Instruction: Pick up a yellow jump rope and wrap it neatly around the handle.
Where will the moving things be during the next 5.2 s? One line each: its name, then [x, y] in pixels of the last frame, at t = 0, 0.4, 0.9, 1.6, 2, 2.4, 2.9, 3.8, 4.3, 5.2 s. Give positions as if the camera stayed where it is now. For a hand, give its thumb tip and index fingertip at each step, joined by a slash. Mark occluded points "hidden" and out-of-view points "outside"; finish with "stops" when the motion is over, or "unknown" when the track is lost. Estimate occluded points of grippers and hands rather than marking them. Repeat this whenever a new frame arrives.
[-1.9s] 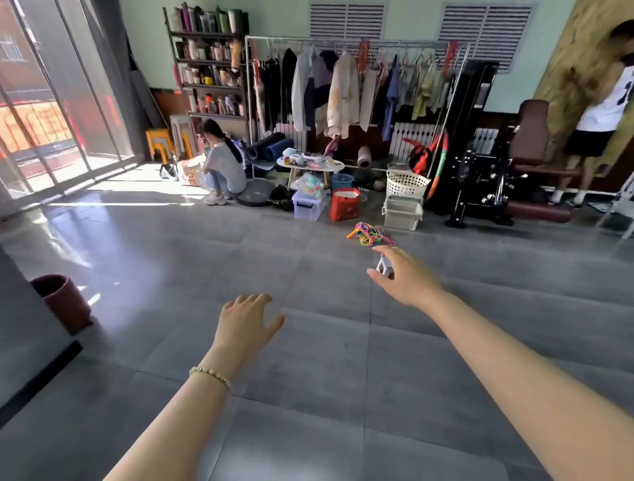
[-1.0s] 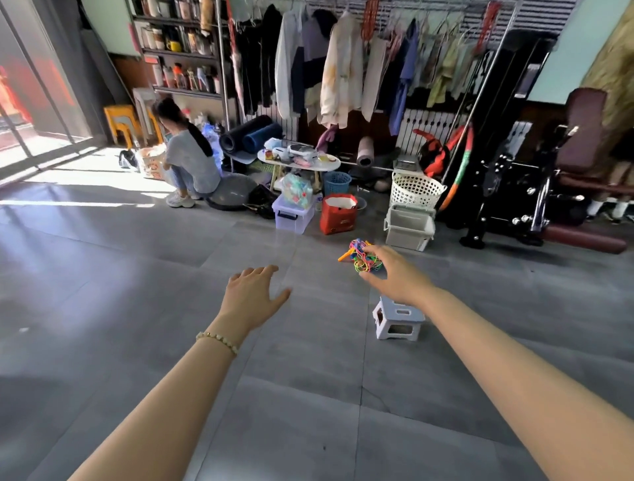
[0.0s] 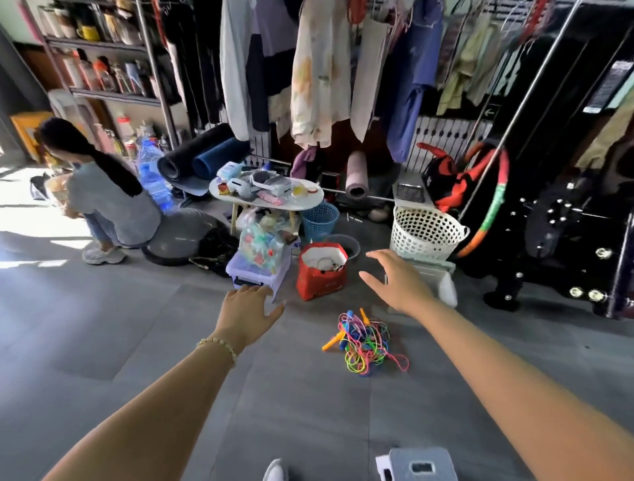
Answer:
yellow jump rope with orange handles: [357, 349] [357, 349] [357, 349] [357, 349] [357, 349] [366, 314] [367, 285] [385, 289] [372, 289] [400, 285]
left hand: [286, 302]/[271, 299] [324, 237]/[314, 237] [367, 214]/[359, 220] [365, 262]/[357, 262] [367, 300]/[359, 301] [366, 304]/[366, 306] [368, 285]/[361, 292] [383, 282]/[386, 286] [370, 279]/[373, 280] [399, 273]/[403, 274]
right hand: [362, 271]/[368, 252] [390, 224]/[394, 219] [407, 206]/[406, 204] [386, 265]/[384, 264] [372, 313]/[373, 318] [365, 314]/[364, 317] [378, 291]/[376, 294] [392, 281]/[390, 283] [379, 301]/[374, 304] [407, 297]/[405, 297]

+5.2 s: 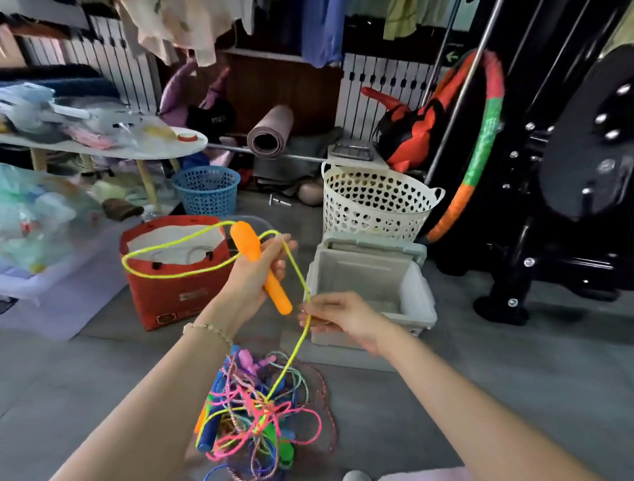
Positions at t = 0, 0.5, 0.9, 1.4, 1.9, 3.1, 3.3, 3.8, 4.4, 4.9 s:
yellow jump rope with orange handles: [260, 264] [325, 271] [276, 274] [260, 313] [257, 313] [284, 316] [291, 318] [283, 316] [270, 308] [327, 322]
left hand: [281, 236]/[293, 241] [335, 255]/[348, 260] [287, 241]/[301, 242] [275, 276]/[288, 278] [281, 266]/[290, 268] [304, 272]/[309, 288] [312, 279]/[310, 297] [290, 267]/[291, 281] [259, 271]/[256, 282] [334, 296]/[342, 297]
right hand: [304, 305]/[298, 307] [354, 258]/[326, 273] [300, 318]/[297, 298] [299, 267]/[301, 264] [294, 280]/[269, 303] [312, 277]/[308, 282] [312, 281]/[309, 287] [319, 284]/[310, 293] [364, 280]/[359, 291] [358, 271]/[345, 271]

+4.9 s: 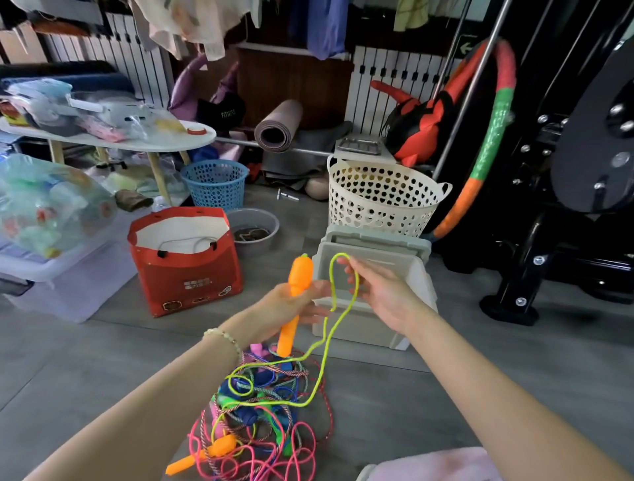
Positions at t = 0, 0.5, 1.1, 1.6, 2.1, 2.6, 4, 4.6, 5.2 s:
yellow jump rope with orange handles: [302, 303] [301, 296] [298, 299] [270, 276] [275, 273] [282, 308] [289, 328] [290, 313] [308, 315]
left hand: [325, 284]/[334, 286] [328, 272]/[332, 277] [322, 281]/[329, 293] [287, 227]/[301, 234] [293, 226]/[309, 230] [309, 278]/[324, 286] [308, 294]/[320, 296] [292, 256]/[302, 258] [332, 303]/[343, 305]
right hand: [349, 260]/[336, 260] [342, 249]/[317, 254] [350, 234]/[337, 234] [294, 277]/[290, 277] [304, 258]/[278, 276] [321, 247]/[307, 253] [327, 261]/[312, 262] [309, 305]/[301, 305] [321, 262]/[322, 268]

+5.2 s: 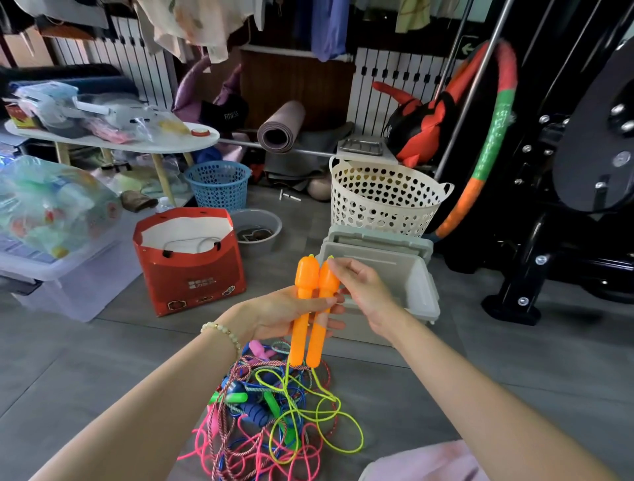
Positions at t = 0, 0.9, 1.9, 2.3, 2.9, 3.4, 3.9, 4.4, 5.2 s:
yellow jump rope with orange handles: [312, 312] [324, 288] [329, 280] [309, 258] [278, 263] [318, 305] [336, 327] [318, 294] [284, 258]
left hand: [335, 300]/[346, 302] [343, 301]/[342, 299] [341, 287]/[343, 292] [321, 258]/[331, 269] [287, 255]/[295, 267] [325, 316]/[310, 332] [336, 331]/[300, 340] [328, 289]/[305, 322] [288, 243]/[283, 275]
right hand: [325, 261]/[326, 267] [326, 257]/[333, 238] [330, 252]/[336, 225] [342, 240]/[315, 250] [319, 281]/[321, 284] [316, 288]/[327, 287] [324, 305]/[315, 308] [330, 280]/[305, 273] [313, 291]/[314, 293]

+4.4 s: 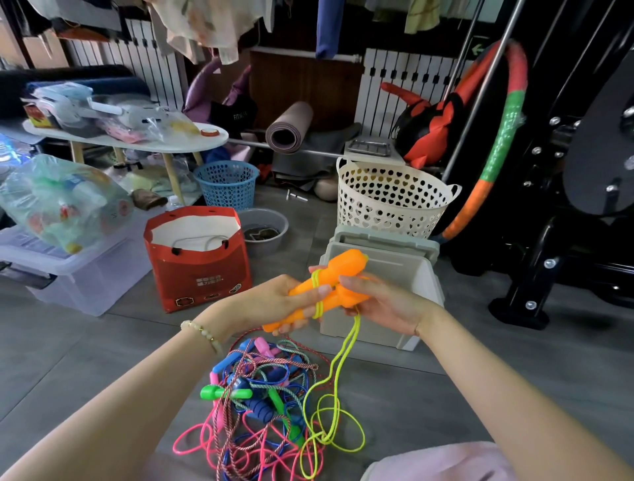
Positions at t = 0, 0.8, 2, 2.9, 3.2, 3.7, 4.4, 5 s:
yellow jump rope with orange handles: [323, 293] [290, 257] [322, 313] [321, 287] [312, 273] [298, 256] [273, 250] [318, 293]
left hand: [333, 288]/[310, 320] [295, 242]/[289, 273] [335, 317]/[305, 322] [325, 277]/[300, 310] [319, 255]/[303, 294] [301, 246]/[302, 253] [275, 234]/[277, 250] [318, 269]/[318, 290]
right hand: [335, 278]/[311, 272] [319, 290]/[319, 291] [312, 305]/[320, 299] [343, 249]/[300, 266] [316, 274]/[321, 287] [313, 287]/[304, 293] [320, 288]/[322, 281] [318, 267]/[322, 271]

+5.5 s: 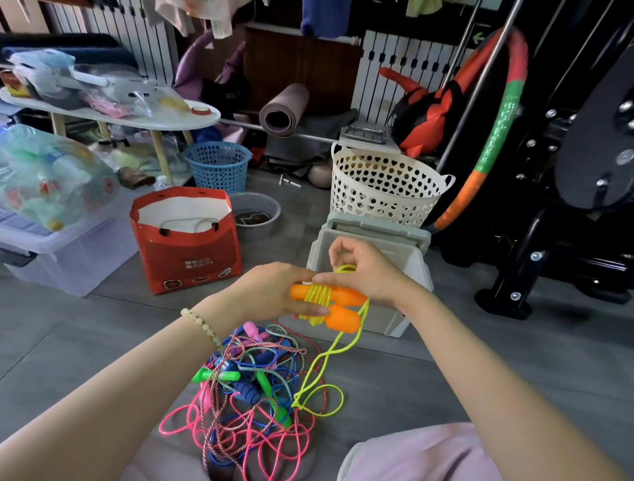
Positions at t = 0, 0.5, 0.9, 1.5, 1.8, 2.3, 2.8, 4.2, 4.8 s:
yellow jump rope with orange handles: [325, 303] [328, 303] [316, 264] [261, 229] [279, 239] [308, 259] [322, 302] [308, 246] [309, 245]
left hand: [331, 309]/[321, 296] [331, 309]/[321, 302] [316, 260]/[307, 258] [260, 215]/[257, 224] [284, 230]/[274, 231] [324, 266]/[313, 262] [327, 311]/[310, 300] [305, 242]/[310, 223] [293, 228]/[305, 229]
right hand: [312, 279]/[330, 271] [329, 256]/[316, 274] [340, 232]/[297, 243] [295, 262]/[283, 271] [289, 258]/[300, 266] [302, 253]/[323, 258] [300, 285]/[315, 275] [282, 265]/[277, 264] [296, 259]/[293, 268]

